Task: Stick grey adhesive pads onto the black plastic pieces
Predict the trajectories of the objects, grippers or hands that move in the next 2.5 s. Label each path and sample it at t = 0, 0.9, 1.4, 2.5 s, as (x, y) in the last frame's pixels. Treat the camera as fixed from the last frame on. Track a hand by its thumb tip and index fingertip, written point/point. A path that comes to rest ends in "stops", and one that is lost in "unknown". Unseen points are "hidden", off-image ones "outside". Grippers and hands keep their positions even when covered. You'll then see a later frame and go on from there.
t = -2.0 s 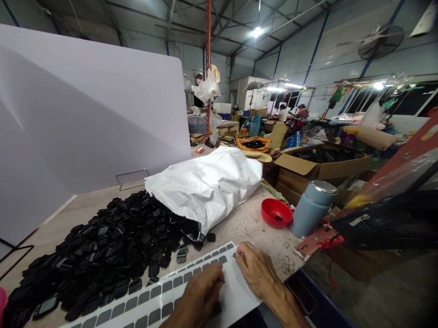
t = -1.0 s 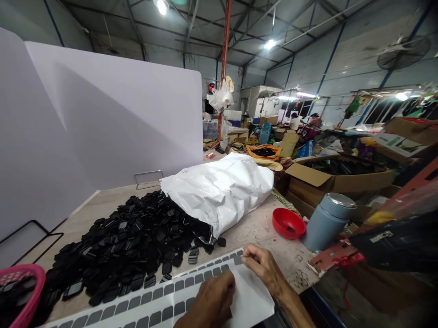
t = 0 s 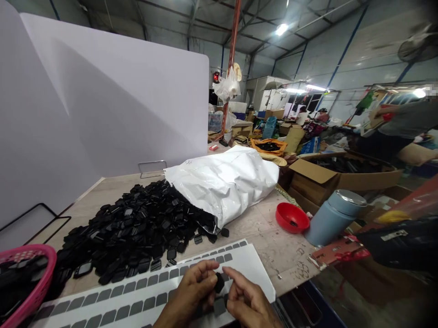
grey adhesive pad: (220, 306) (225, 280) (222, 283) hidden
left hand: (219, 274)/(219, 267) (231, 296)/(226, 277) (232, 296)/(227, 278) (227, 290)/(242, 282)
right hand: (230, 306)/(220, 270) (237, 282)/(230, 272) (236, 289)/(226, 284) (242, 255)/(236, 257)

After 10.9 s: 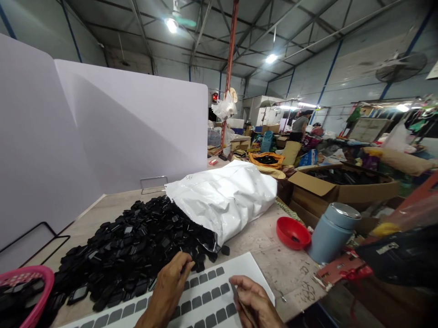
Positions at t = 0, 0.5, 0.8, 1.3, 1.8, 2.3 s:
black plastic piece: hidden (218, 296) (207, 314) (220, 302) (220, 304) (220, 308)
grey adhesive pad: hidden hidden hidden (224, 298) (220, 302) (220, 307)
left hand: (192, 263)/(193, 270) (216, 302)/(217, 292) (223, 322)/(221, 302) (227, 313)/(219, 296) (226, 317)/(221, 298) (228, 312)/(220, 305)
right hand: (238, 292)/(228, 284) (229, 310)/(213, 293) unknown

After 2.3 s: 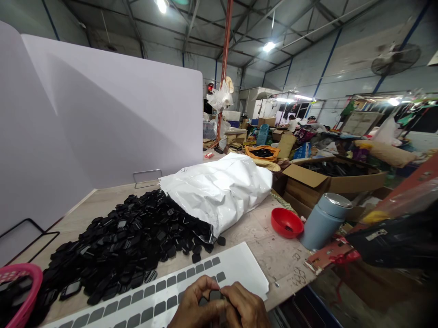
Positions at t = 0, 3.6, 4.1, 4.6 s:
black plastic piece: hidden hidden (207, 304) (208, 313)
grey adhesive pad: hidden hidden outside (209, 315)
left hand: (224, 300)/(216, 293) (160, 274)/(167, 267) (211, 317)/(217, 294) outside/(212, 299)

